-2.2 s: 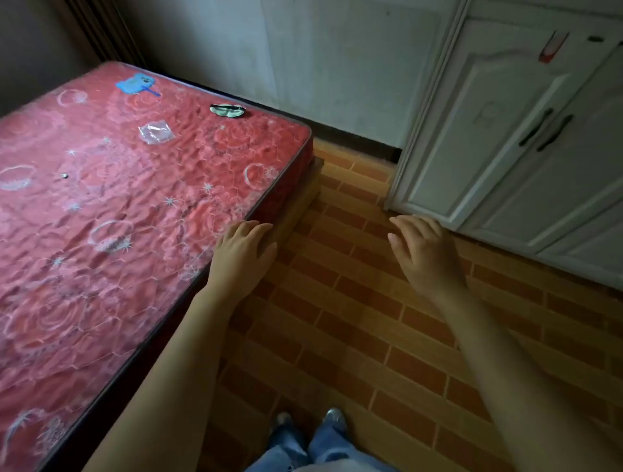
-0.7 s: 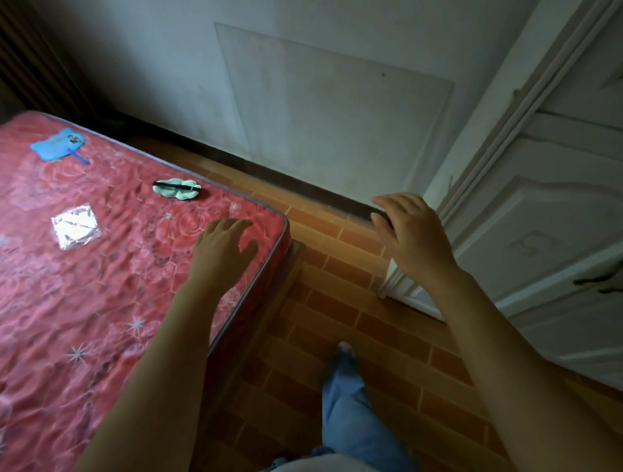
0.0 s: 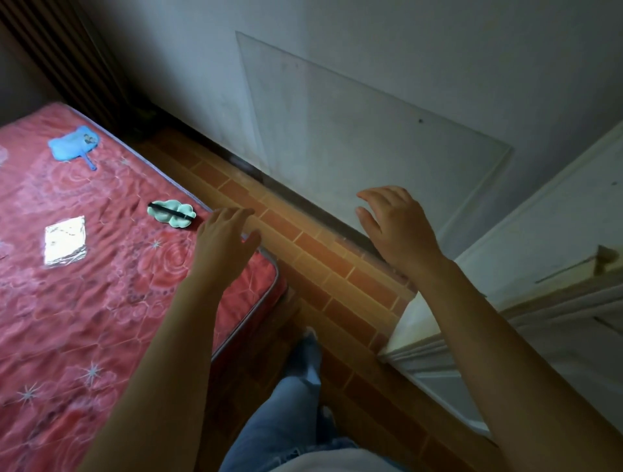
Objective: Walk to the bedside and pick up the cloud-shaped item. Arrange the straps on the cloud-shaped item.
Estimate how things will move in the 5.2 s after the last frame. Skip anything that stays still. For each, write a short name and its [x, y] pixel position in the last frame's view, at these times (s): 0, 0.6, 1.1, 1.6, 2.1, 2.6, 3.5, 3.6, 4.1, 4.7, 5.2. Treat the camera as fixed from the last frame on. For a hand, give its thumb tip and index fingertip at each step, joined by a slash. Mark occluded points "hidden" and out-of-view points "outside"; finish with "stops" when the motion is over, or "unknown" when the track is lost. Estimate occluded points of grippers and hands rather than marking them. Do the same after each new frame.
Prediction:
pale green cloud-shaped eye mask with black strap: [171, 212] [171, 212] [171, 212] [171, 212] [171, 212] [171, 212] [173, 212] [173, 210] [147, 165] [142, 85] [151, 69]
left hand: [257, 232]/[251, 212] [274, 117]/[267, 103] [196, 131]/[184, 124] [170, 165]/[149, 162] [185, 222]/[170, 223] [204, 251]/[177, 255] [207, 255]/[170, 264] [207, 255]/[169, 264] [166, 214]/[137, 218] [102, 99]/[92, 92] [119, 74]/[118, 59]
right hand: [359, 208]/[360, 197] [338, 96]/[339, 92] [268, 70]/[267, 74] [211, 103]/[204, 105] [209, 165]/[204, 164] [213, 196]/[208, 195] [188, 212]/[189, 214] [187, 207]/[188, 208] [166, 155]/[163, 157] [163, 58]/[159, 61] [168, 44]/[171, 61]

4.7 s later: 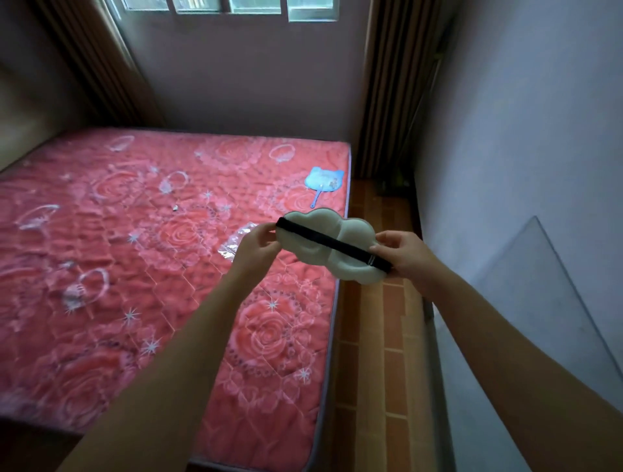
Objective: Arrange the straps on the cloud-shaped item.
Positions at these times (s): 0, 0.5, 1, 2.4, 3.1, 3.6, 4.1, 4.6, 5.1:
pale green cloud-shaped eye mask with black strap: [331, 244] [345, 248] [329, 245] [337, 248] [260, 260] [244, 260] [249, 248] [205, 274] [67, 371]
left hand: [278, 243]/[282, 227] [299, 244]/[310, 233] [309, 248]/[318, 235] [206, 239]/[211, 239] [215, 261]/[237, 262] [151, 264]/[170, 269] [137, 265]/[156, 279] [93, 288]/[116, 296] outside
right hand: [366, 244]/[360, 243] [381, 242]/[369, 254] [353, 228]/[341, 231] [338, 238]/[334, 234] [265, 250]/[265, 243] [246, 252]/[245, 247] [249, 241]/[250, 227] [203, 268]/[207, 253] [78, 357]/[76, 349]

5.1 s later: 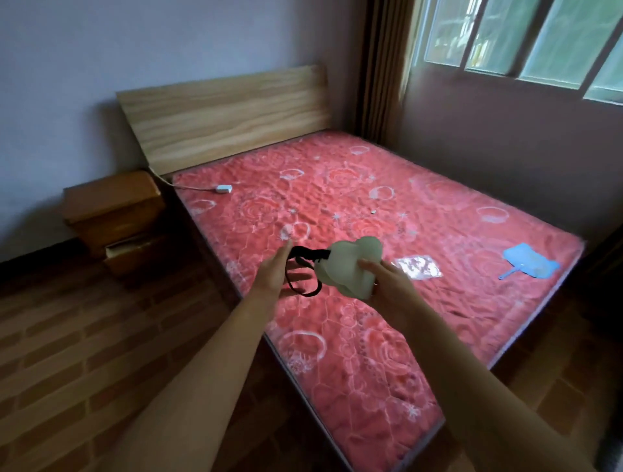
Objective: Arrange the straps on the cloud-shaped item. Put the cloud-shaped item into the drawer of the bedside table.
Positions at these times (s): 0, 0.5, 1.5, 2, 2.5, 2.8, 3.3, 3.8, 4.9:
pale green cloud-shaped eye mask with black strap: [350, 267] [227, 269] [141, 213] [121, 172] [87, 153] [90, 147] [99, 139] [96, 144] [127, 209]
left hand: [292, 240]/[306, 251] [155, 269]/[159, 272] [69, 222]/[79, 229] [58, 187]/[61, 192] [31, 164]/[29, 161] [30, 154]/[31, 154] [41, 145]/[43, 143] [41, 148]/[44, 147] [96, 225]/[96, 226]
right hand: [357, 263]/[351, 259] [231, 264]/[234, 263] [150, 208]/[151, 213] [127, 170]/[128, 174] [93, 151]/[97, 156] [96, 146]/[100, 151] [104, 138]/[109, 142] [105, 146]/[106, 150] [130, 207]/[129, 209]

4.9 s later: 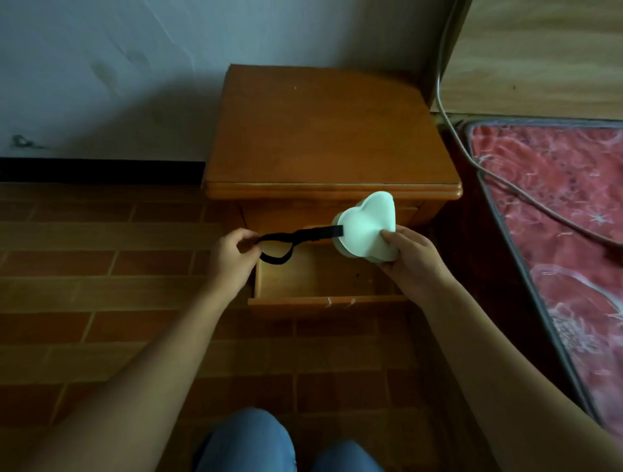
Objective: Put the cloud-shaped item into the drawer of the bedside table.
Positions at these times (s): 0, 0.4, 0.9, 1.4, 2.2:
pale green cloud-shaped eye mask with black strap: [366, 228] [358, 249] [341, 255] [315, 268] [319, 274]
left hand: [264, 241]/[263, 235] [276, 299]/[270, 280] [277, 310]/[269, 286] stops
right hand: [382, 230]/[371, 229] [370, 253]/[363, 249] [351, 258]/[349, 254] [320, 269]/[326, 266] [331, 268]/[335, 271]

